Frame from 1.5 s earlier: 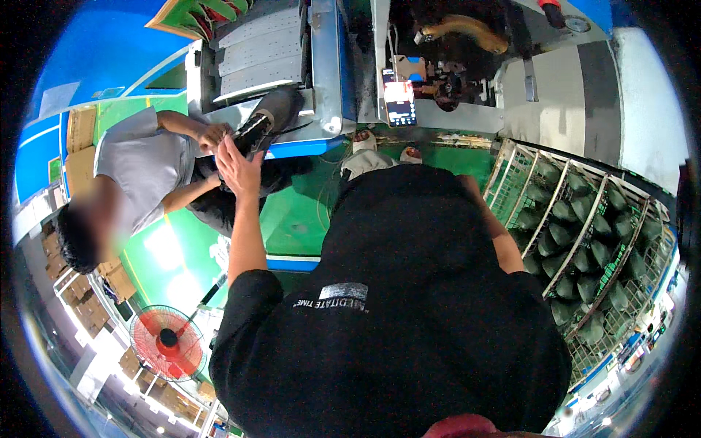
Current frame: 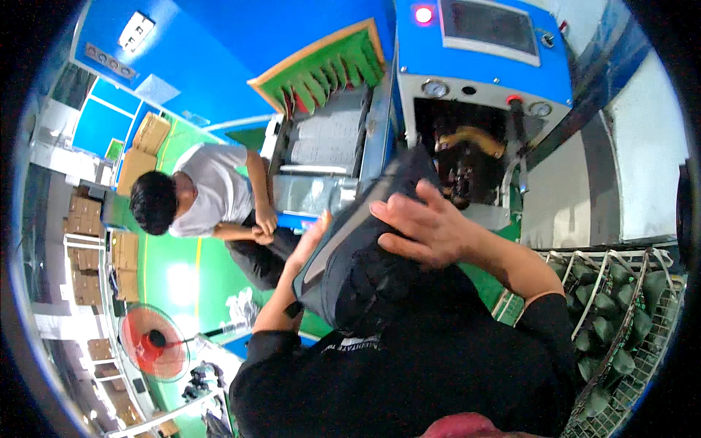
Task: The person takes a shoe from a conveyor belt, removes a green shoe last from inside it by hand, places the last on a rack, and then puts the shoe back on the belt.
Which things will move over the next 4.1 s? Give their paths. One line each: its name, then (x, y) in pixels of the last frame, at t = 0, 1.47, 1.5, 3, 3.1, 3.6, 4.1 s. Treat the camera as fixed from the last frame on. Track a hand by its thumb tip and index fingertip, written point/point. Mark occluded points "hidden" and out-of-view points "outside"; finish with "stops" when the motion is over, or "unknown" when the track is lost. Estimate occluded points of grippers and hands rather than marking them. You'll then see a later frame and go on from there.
black and grey sneaker: (361, 246) (507, 244) (505, 243) (491, 199) (493, 201) (493, 243) (491, 259)
green shoe last: hidden (504, 188) (500, 186) (466, 175) (471, 174) (480, 203) (481, 210)
left hand: (320, 211)/(344, 221) (471, 236)/(462, 231) (471, 238)/(462, 231) (467, 208)/(472, 212) (467, 208)/(473, 212) (461, 263)/(471, 250) (458, 258)/(458, 245)
right hand: (405, 246)/(379, 232) (538, 234)/(519, 220) (537, 232)/(516, 218) (472, 176)/(499, 143) (477, 173)/(505, 146) (522, 218)/(503, 206) (525, 236)/(507, 223)

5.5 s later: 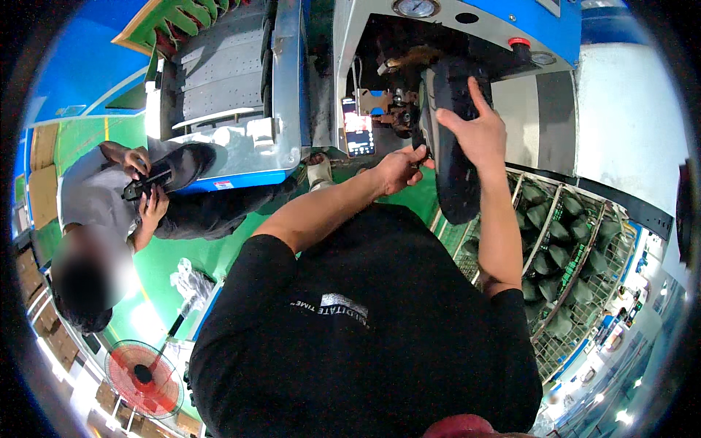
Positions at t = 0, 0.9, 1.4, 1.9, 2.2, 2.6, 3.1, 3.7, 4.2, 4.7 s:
black and grey sneaker: (456, 140) (440, 125) (447, 127) (454, 136) (426, 142) (393, 126) (386, 128) (413, 175) (405, 260) (334, 218)
green shoe last: (425, 104) hidden hidden hidden hidden hidden hidden (444, 134) (444, 134) (418, 144)
left hand: (423, 146)/(427, 156) (414, 143)/(419, 127) (398, 163)/(401, 164) (444, 92)/(448, 75) (480, 79)/(446, 55) (439, 69)/(419, 44) (432, 70)/(406, 44) (423, 109)/(384, 86) (367, 191)/(383, 209) (333, 214)/(327, 208)
right hand: (444, 115)/(473, 82) (423, 103)/(449, 66) (424, 117)/(456, 81) (415, 119)/(450, 88) (406, 115)/(444, 96) (420, 106)/(446, 87) (415, 111)/(443, 91) (411, 187)/(436, 175) (379, 275)/(396, 264) (395, 146)/(405, 125)

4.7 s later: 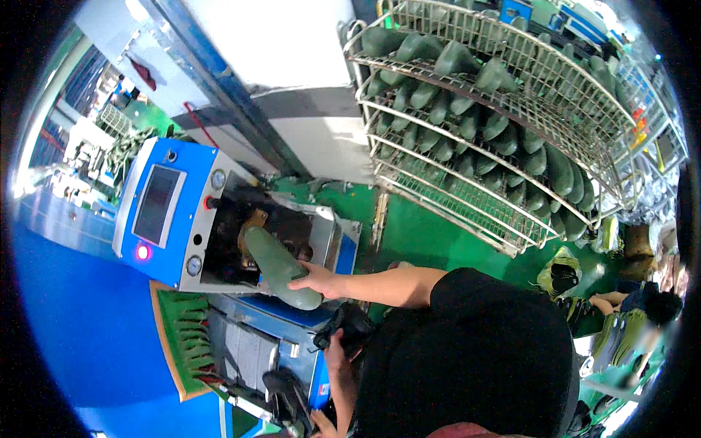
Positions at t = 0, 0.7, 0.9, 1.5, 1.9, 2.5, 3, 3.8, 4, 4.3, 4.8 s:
black and grey sneaker: (348, 328) (356, 324) (377, 334) (384, 323) (366, 308) (323, 374) (270, 403) (271, 393) stops
green shoe last: (282, 268) (405, 238) (416, 209) (390, 164) hidden hidden hidden hidden hidden hidden hidden
black and grey sneaker: (288, 400) (288, 400) (288, 400) (288, 400) (288, 400) (288, 400) (288, 400) (288, 375) (288, 374) (295, 394) (268, 390)
left hand: (340, 329)/(343, 330) (351, 341)/(355, 353) (366, 361)/(368, 371) (382, 345)/(383, 351) (371, 329)/(378, 346) (326, 416)/(330, 413) (297, 415)/(294, 420) (296, 376)/(288, 392) (296, 378)/(286, 387) (291, 408)/(293, 407) (291, 429)/(298, 422)
right hand: (289, 279)/(289, 261) (414, 249)/(421, 246) (415, 222)/(427, 218) (389, 175)/(390, 176) (435, 255)/(433, 259) (399, 240)/(402, 239) (380, 257)/(377, 255) (393, 271)/(392, 266) (395, 270)/(395, 264) (373, 271)/(371, 268) (265, 356)/(252, 373)

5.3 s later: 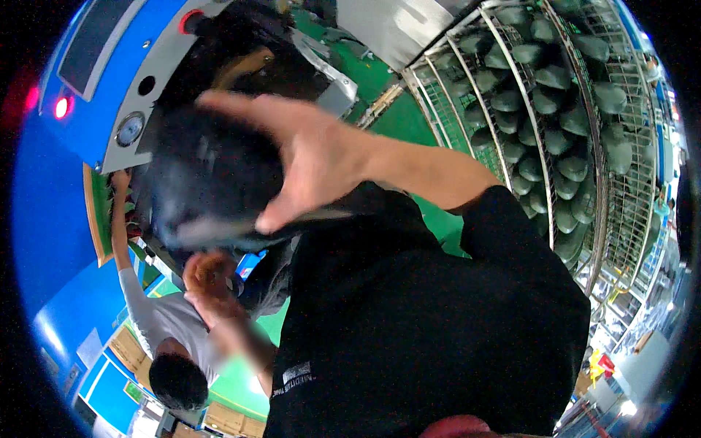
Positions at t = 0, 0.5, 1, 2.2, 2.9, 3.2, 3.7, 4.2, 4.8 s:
black and grey sneaker: (241, 181) (370, 179) (328, 125) (294, 104) (287, 108) (318, 124) (328, 100) (323, 116) (364, 185)
green shoe last: hidden (302, 161) (263, 112) (251, 112) (241, 118) hidden hidden hidden (263, 126)
left hand: (188, 275)/(199, 261) (334, 219)/(312, 199) (312, 174)/(320, 173) (276, 167)/(285, 167) (284, 174)/(269, 169) (247, 84)/(220, 74) (285, 34)/(277, 29) (288, 36)/(281, 44) (285, 182)/(326, 184)
right hand: (271, 213)/(213, 102) (368, 140)/(353, 146) (306, 105)/(309, 56) (263, 102)/(240, 60) (276, 107)/(262, 62) (287, 80)/(288, 51) (302, 58)/(297, 53) (285, 79)/(300, 63) (370, 205)/(383, 160)

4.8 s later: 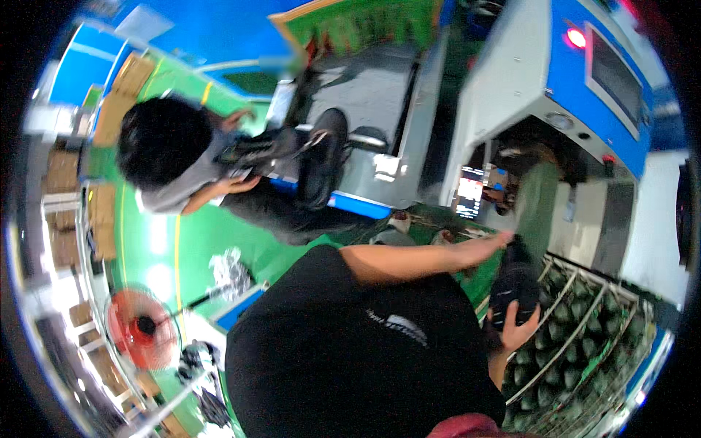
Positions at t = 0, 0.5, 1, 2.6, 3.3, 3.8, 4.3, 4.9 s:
black and grey sneaker: (322, 157) (322, 157) (322, 157) (322, 157) (323, 165) (300, 330) (255, 437) (243, 400)
black and grey sneaker: (515, 290) (491, 301) (523, 288) (421, 240) (373, 180) (316, 319) (250, 422) (264, 419)
green shoe last: (536, 206) (531, 221) (491, 291) hidden hidden hidden hidden hidden
left hand: (511, 241)/(498, 261) (467, 272)/(458, 268) (448, 263)/(432, 255) (298, 244)/(308, 223) (350, 200)/(328, 191) (311, 309)/(292, 308) (261, 429)/(264, 433) (345, 211)/(336, 210)
right hand: (506, 301)/(531, 292) (528, 247)/(524, 228) (481, 318)/(487, 302) (480, 287)/(478, 287) (475, 278)/(475, 274) (479, 268)/(477, 265) (461, 230)/(460, 227) (472, 258)/(476, 251)

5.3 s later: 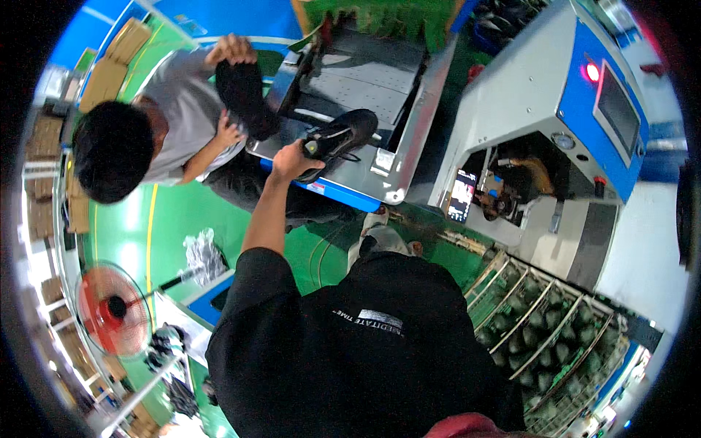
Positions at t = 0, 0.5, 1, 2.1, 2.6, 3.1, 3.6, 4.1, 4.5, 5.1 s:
black and grey sneaker: (337, 139) (354, 165) (454, 269) (554, 299) (540, 273) (550, 237) (534, 223) (537, 216) (553, 232) (509, 295)
green shoe last: (313, 146) (328, 172) hidden (552, 264) (526, 231) (536, 196) hidden hidden hidden (517, 219)
left hand: (321, 166)/(304, 146) (324, 177)/(320, 172) (324, 248)/(341, 238) (490, 305)/(499, 294) (493, 267)/(486, 258) (511, 232)/(506, 244) (496, 222)/(499, 229) (476, 225)/(474, 230) (467, 231)/(461, 240) (493, 257)/(487, 288)
right hand: (456, 296)/(456, 293) (453, 281)/(456, 274) (422, 269)/(412, 278) (548, 287)/(536, 266) (537, 268)/(537, 253) (549, 220)/(569, 209) (517, 208)/(548, 189) (520, 198)/(549, 183) (520, 224)/(556, 211) (482, 324)/(507, 310)

